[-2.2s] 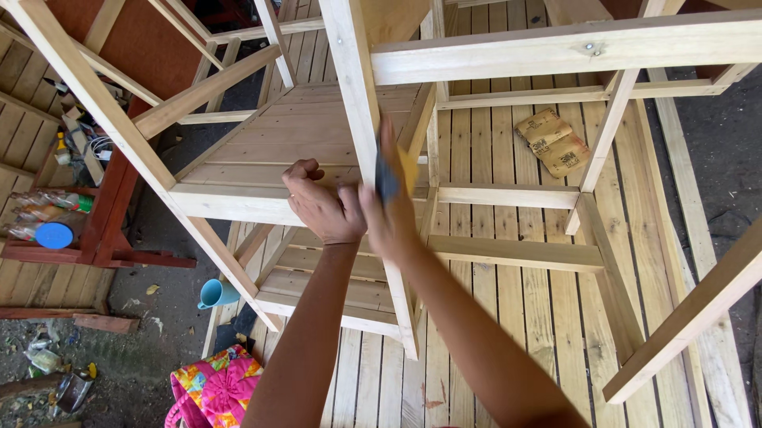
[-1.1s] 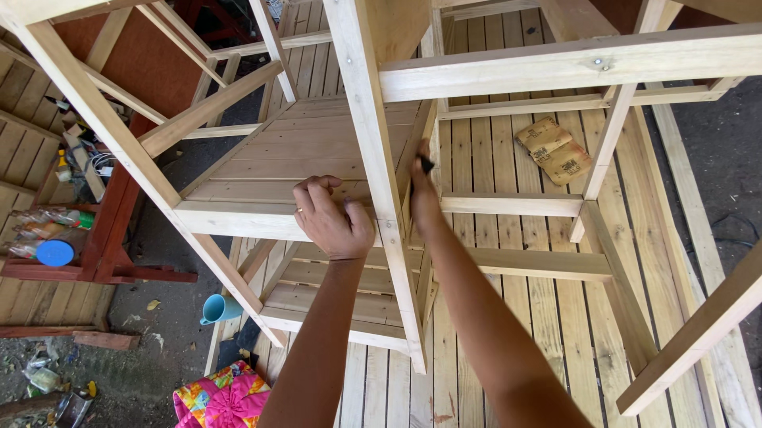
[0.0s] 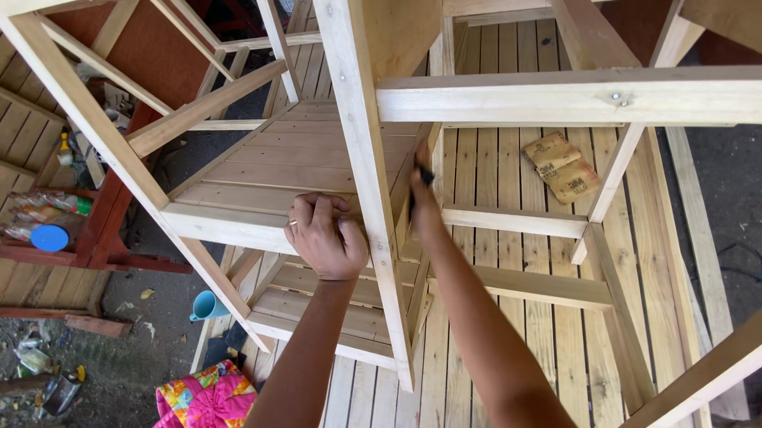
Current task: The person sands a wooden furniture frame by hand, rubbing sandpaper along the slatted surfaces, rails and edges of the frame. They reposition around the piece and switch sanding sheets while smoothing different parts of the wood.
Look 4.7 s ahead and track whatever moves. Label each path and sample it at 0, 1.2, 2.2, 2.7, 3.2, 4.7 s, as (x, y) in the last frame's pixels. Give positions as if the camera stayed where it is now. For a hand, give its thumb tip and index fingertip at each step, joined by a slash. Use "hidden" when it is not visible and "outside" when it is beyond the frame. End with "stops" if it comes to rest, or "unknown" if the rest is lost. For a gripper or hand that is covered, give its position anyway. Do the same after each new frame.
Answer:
tan and black sandpaper sheet: (423, 175) (426, 140) (427, 138) (426, 145) (425, 151) (410, 237)
left hand: (344, 219)/(347, 210) (353, 213)/(355, 206) (352, 209)/(355, 208) (358, 206)/(361, 203) (351, 213)/(355, 209) (348, 212)/(354, 210)
right hand: (411, 167)/(420, 139) (423, 145)/(415, 148) (424, 141)/(415, 141) (425, 150)/(414, 148) (422, 168)/(415, 152) (409, 232)/(409, 204)

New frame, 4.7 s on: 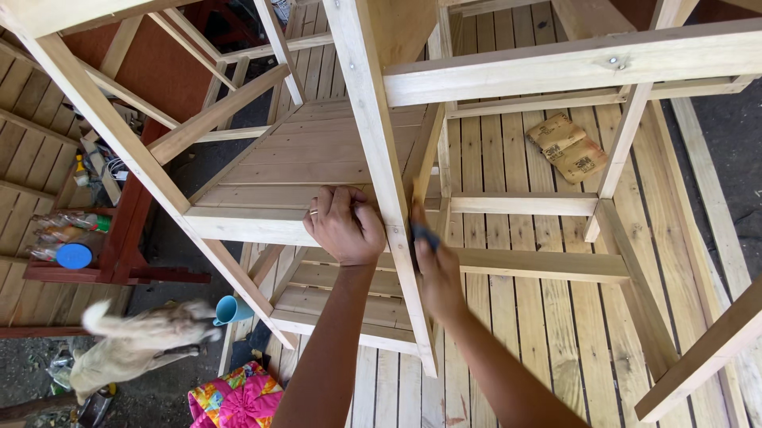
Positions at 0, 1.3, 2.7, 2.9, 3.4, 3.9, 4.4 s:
tan and black sandpaper sheet: (421, 226) (422, 162) (438, 166) (437, 186) (435, 195) (427, 215) (421, 205)
left hand: (360, 205)/(365, 202) (361, 199)/(362, 192) (365, 205)/(367, 197) (370, 201)/(372, 194) (376, 194)/(377, 189) (369, 193)/(373, 192) (358, 205)/(360, 201)
right hand: (420, 221)/(419, 194) (419, 190)/(410, 178) (436, 172)/(422, 170) (437, 186)/(423, 181) (432, 205)/(425, 189) (425, 220)/(426, 196) (419, 216)/(418, 192)

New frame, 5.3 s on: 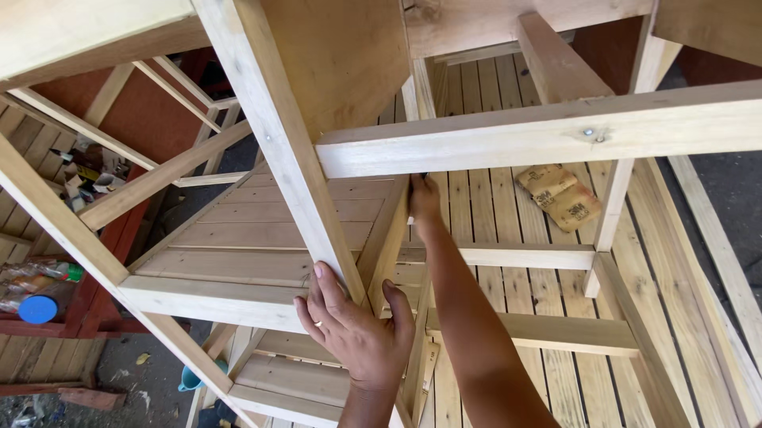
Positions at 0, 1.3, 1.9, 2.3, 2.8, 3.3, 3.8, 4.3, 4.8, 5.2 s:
tan and black sandpaper sheet: (420, 177) (422, 201) hidden hidden hidden hidden hidden hidden hidden hidden
left hand: (383, 285)/(316, 267) (413, 207)/(407, 203) (413, 220)/(406, 218) (418, 230)/(408, 226) (415, 227)/(407, 225) (418, 227)/(412, 226) (417, 224)/(409, 223) (427, 246)/(414, 240) (432, 244)/(415, 233) (435, 241)/(414, 233)
right hand: (413, 164)/(401, 171) (421, 181)/(416, 182) (430, 186)/(428, 186) (438, 188)/(434, 188) (422, 193)/(419, 195) (427, 184)/(424, 186) (428, 182)/(424, 185) (440, 198)/(435, 203) (450, 194)/(444, 198) (452, 201)/(445, 207)

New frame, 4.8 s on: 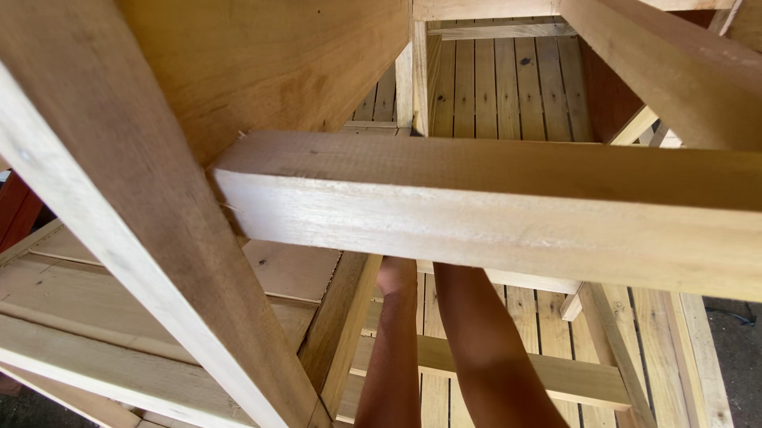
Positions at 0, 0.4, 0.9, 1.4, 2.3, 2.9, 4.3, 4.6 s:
tan and black sandpaper sheet: hidden hidden (410, 114) hidden hidden hidden (737, 243) outside
left hand: (404, 242)/(387, 228) (408, 239)/(386, 228) (403, 240)/(386, 228) (408, 234)/(392, 226) (410, 238)/(390, 221) (403, 240)/(382, 228) (326, 280)/(301, 262) (376, 163)/(333, 150)
right hand: (431, 190)/(423, 193) (432, 198)/(423, 203) (431, 190)/(422, 195) (429, 199)/(420, 206) (432, 205)/(422, 214) (425, 203)/(414, 213) outside (651, 149)/(726, 53)

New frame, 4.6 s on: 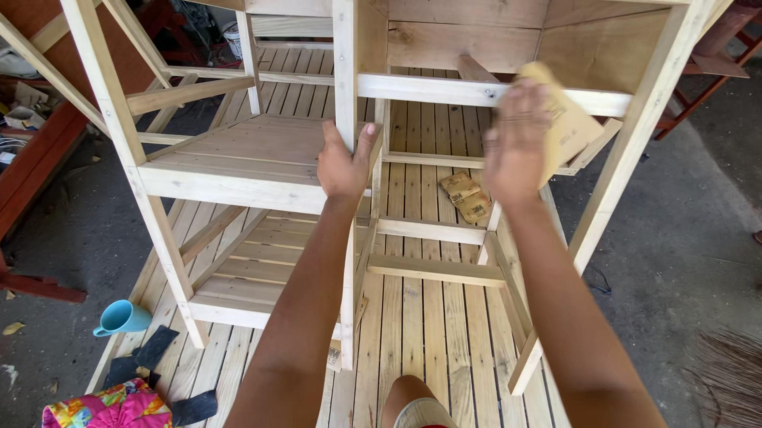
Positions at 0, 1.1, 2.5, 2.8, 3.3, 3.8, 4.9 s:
tan and black sandpaper sheet: (555, 121) (467, 84) (548, 103) (485, 106) (447, 97) (576, 106) (507, 107)
left hand: (370, 125)/(343, 124) (358, 128)/(350, 134) stops
right hand: (494, 125)/(509, 84) (425, 131)/(425, 77) (496, 113)/(514, 87) (469, 112)/(477, 103) (423, 81)/(433, 74) (556, 77)/(557, 87) (472, 97)/(482, 75)

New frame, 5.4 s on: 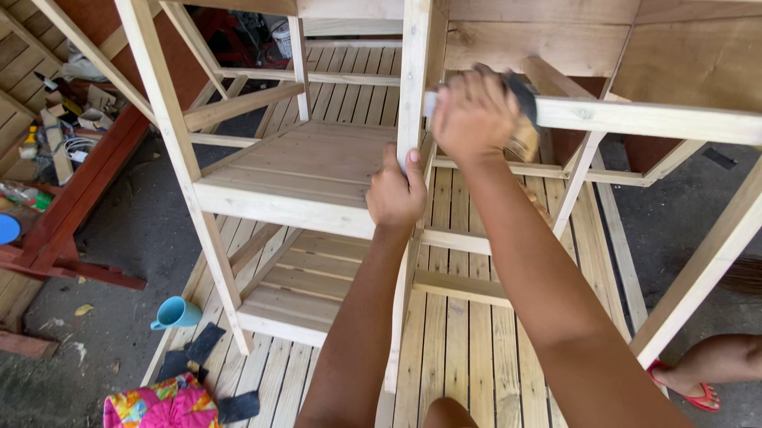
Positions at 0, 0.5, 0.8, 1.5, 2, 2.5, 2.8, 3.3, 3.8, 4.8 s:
tan and black sandpaper sheet: (512, 113) (662, 123) (501, 107) (502, 111) (675, 118) (662, 126) (652, 120) (679, 96) (694, 77) (695, 96)
left hand: (415, 151)/(402, 152) (413, 147)/(402, 151) (411, 147)/(400, 145) (409, 145)/(400, 149) (401, 141)/(381, 135) (520, 146)/(544, 74) (510, 154)/(534, 90) (517, 153)/(532, 92) (512, 158)/(529, 92) (508, 160)/(526, 93)
right hand: (462, 90)/(469, 98) (699, 104)/(695, 132) (447, 108)/(453, 97) (447, 129)/(486, 70) (681, 151)/(698, 92) (654, 161)/(693, 118) (654, 151)/(675, 104) (665, 151)/(711, 92) (670, 149)/(695, 87) (664, 158)/(680, 101)

